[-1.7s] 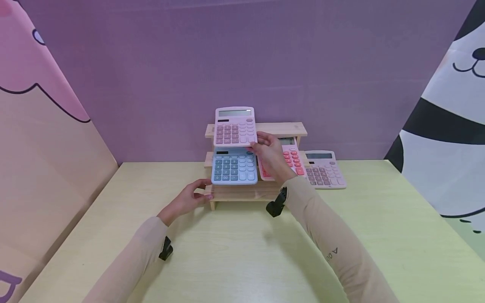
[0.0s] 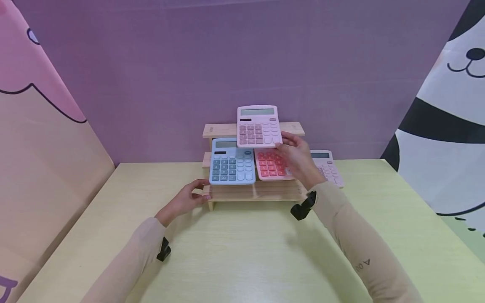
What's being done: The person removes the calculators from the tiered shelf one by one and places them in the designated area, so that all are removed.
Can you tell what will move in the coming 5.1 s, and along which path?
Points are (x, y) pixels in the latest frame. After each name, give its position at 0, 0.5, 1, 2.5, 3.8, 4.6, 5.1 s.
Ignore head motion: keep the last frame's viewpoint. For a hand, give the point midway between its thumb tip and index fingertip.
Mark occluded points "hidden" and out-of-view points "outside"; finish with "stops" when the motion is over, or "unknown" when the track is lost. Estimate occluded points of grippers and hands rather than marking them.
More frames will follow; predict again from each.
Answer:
pale pink calculator: (259, 126) (271, 126) (285, 126) (325, 130) (342, 151) (352, 163) (360, 167)
right hand: (286, 139) (298, 139) (311, 139) (351, 143) (365, 161) (375, 175) (382, 175)

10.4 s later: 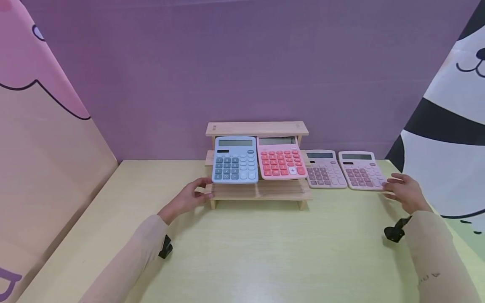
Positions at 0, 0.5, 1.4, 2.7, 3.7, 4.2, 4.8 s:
right hand: (390, 179) (377, 176) (350, 178) (314, 176) (310, 169) stops

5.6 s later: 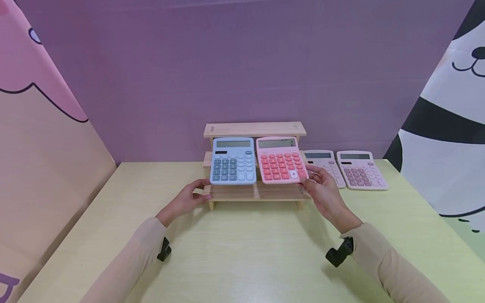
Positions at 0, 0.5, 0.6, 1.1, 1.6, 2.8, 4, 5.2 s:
pink calculator with coral keys: (281, 160) (282, 160) (282, 160) (283, 160) (288, 159) (322, 164) (340, 177) (336, 196)
right hand: (310, 171) (311, 172) (311, 172) (311, 172) (317, 170) (350, 176) (370, 190) (364, 204)

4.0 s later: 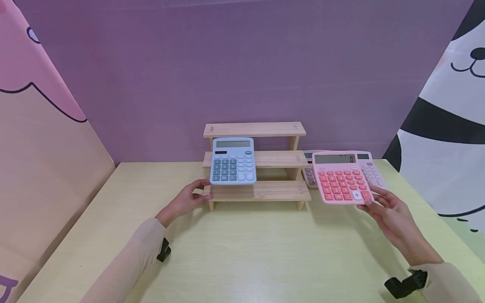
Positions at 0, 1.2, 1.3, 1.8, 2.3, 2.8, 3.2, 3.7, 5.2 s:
pink calculator with coral keys: (341, 177) (337, 196) stops
right hand: (371, 190) (365, 204) (363, 205) (361, 208) (361, 209) (360, 211) (360, 210) (361, 208) (363, 203)

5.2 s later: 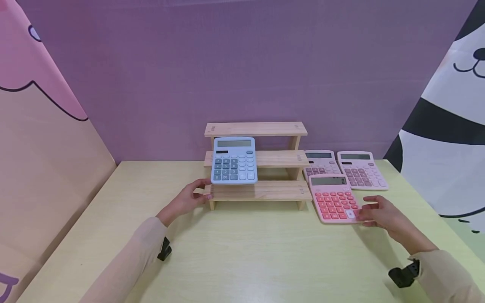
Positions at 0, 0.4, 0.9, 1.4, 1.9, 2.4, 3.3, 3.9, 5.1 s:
right hand: (364, 203) (354, 199) (335, 197) (314, 191) (293, 187) (275, 181) (263, 174) stops

